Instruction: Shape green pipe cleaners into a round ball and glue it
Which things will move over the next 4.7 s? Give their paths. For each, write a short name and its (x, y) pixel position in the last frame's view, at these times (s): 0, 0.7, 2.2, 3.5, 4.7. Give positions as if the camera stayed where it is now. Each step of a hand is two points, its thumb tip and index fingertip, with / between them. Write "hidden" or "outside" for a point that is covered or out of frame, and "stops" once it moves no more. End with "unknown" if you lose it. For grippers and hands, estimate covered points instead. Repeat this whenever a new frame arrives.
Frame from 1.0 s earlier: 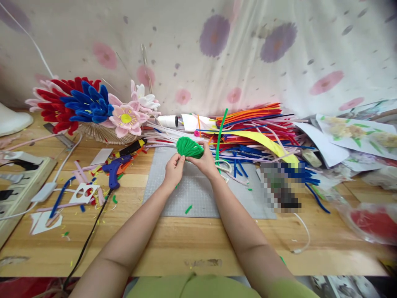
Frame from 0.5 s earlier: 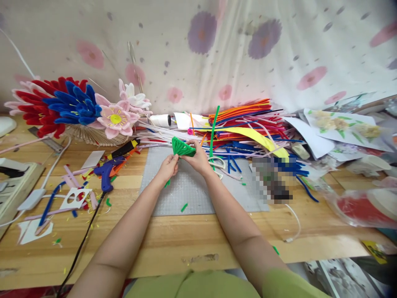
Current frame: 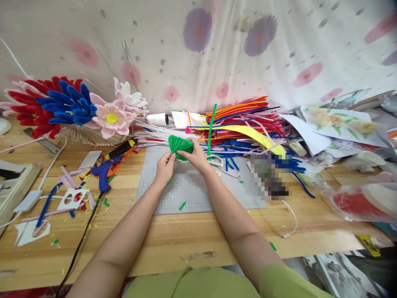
green pipe cleaner disc with stems: (180, 146) (180, 148) (175, 154) (175, 161) (178, 170)
right hand: (178, 152)/(183, 143) (178, 150)/(187, 134) (176, 160)/(177, 157) (179, 152)/(178, 153) (177, 154)/(177, 157)

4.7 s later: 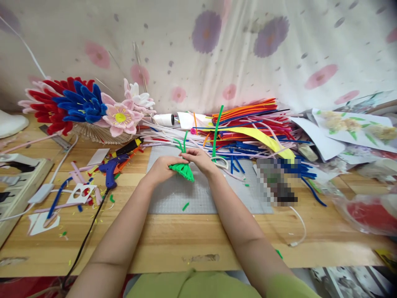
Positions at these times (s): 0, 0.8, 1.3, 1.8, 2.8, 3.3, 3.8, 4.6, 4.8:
green pipe cleaner disc with stems: (183, 170) (186, 172) (183, 165) (185, 167) (186, 169) (183, 163) (180, 160) (177, 159) (173, 150)
left hand: (177, 170)/(188, 163) (183, 167)/(188, 161) (176, 151)/(179, 153) (177, 147)/(183, 154) (186, 163)/(182, 157) (182, 161)/(180, 162) (182, 160)/(178, 154) (181, 159)/(171, 143) (180, 157)/(166, 139)

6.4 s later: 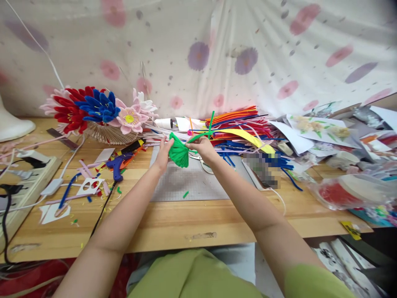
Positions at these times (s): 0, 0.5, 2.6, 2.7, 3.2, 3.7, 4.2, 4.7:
left hand: (172, 140)/(173, 136) (182, 163)/(171, 140) (189, 174)/(186, 142) (191, 171)/(187, 140) (167, 144)/(186, 156) (192, 161)/(185, 137) (173, 149)/(183, 159) (186, 160)/(182, 140)

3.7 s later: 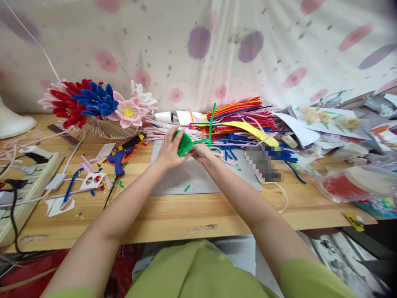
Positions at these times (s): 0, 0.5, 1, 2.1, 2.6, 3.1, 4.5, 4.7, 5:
left hand: (193, 155)/(186, 130) (174, 143)/(184, 153) (187, 153)/(183, 133) (179, 139)/(189, 148) (191, 164)/(188, 135) (179, 136)/(192, 144) unknown
right hand: (186, 146)/(188, 143) (189, 140)/(191, 139) (188, 144)/(192, 142) (188, 145)/(188, 144) (189, 143)/(194, 142) (191, 139)/(194, 138) (195, 146)/(197, 147) (197, 145)/(198, 144) (188, 153)/(190, 143)

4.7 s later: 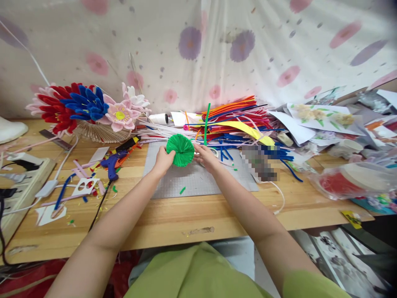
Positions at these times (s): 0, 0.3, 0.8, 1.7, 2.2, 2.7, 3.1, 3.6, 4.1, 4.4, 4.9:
green pipe cleaner disc with stems: (180, 151) (181, 153) (181, 155) (180, 158) (181, 159) (179, 159) (178, 159) (182, 159) (183, 151) (184, 153) (170, 150)
left hand: (175, 152)/(172, 148) (182, 155)/(179, 149) (184, 155)/(179, 152) (184, 157)/(178, 152) (182, 160)/(179, 153) (181, 159)/(177, 155) (181, 158)/(177, 155) (181, 155)/(179, 154) (163, 145)/(163, 142) (173, 149)/(178, 150) (169, 147)/(168, 143)
right hand: (191, 147)/(192, 145) (183, 155)/(184, 144) (184, 157)/(183, 150) (182, 154)/(181, 152) (183, 158)/(183, 153) (183, 157)/(183, 152) (184, 157)/(183, 151) (183, 158)/(183, 151) (192, 150)/(191, 147) (192, 161)/(188, 155) (269, 164)/(261, 154)

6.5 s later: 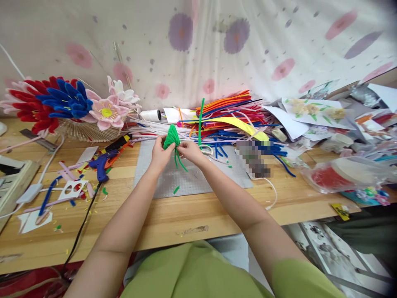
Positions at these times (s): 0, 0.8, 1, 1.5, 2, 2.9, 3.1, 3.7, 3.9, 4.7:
green pipe cleaner disc with stems: (172, 139) (169, 143) (167, 145) (165, 142) (166, 142) (166, 137) (163, 136) (170, 141) (170, 140) (170, 135)
left hand: (175, 144)/(169, 138) (174, 150)/(172, 149) (174, 149)/(171, 146) (170, 147)/(165, 144) (168, 149)/(165, 145) (169, 145)/(165, 140) (167, 143)/(162, 139) (174, 145)/(170, 141) (175, 145)/(170, 141) (171, 152)/(167, 140)
right hand: (177, 149)/(178, 153) (176, 151)/(177, 153) (176, 151)/(176, 153) (173, 153)/(174, 154) (171, 149)/(174, 154) (174, 145)/(173, 149) (172, 143)/(171, 147) (181, 149)/(178, 148) (179, 145)/(179, 144) (174, 137)/(178, 145)

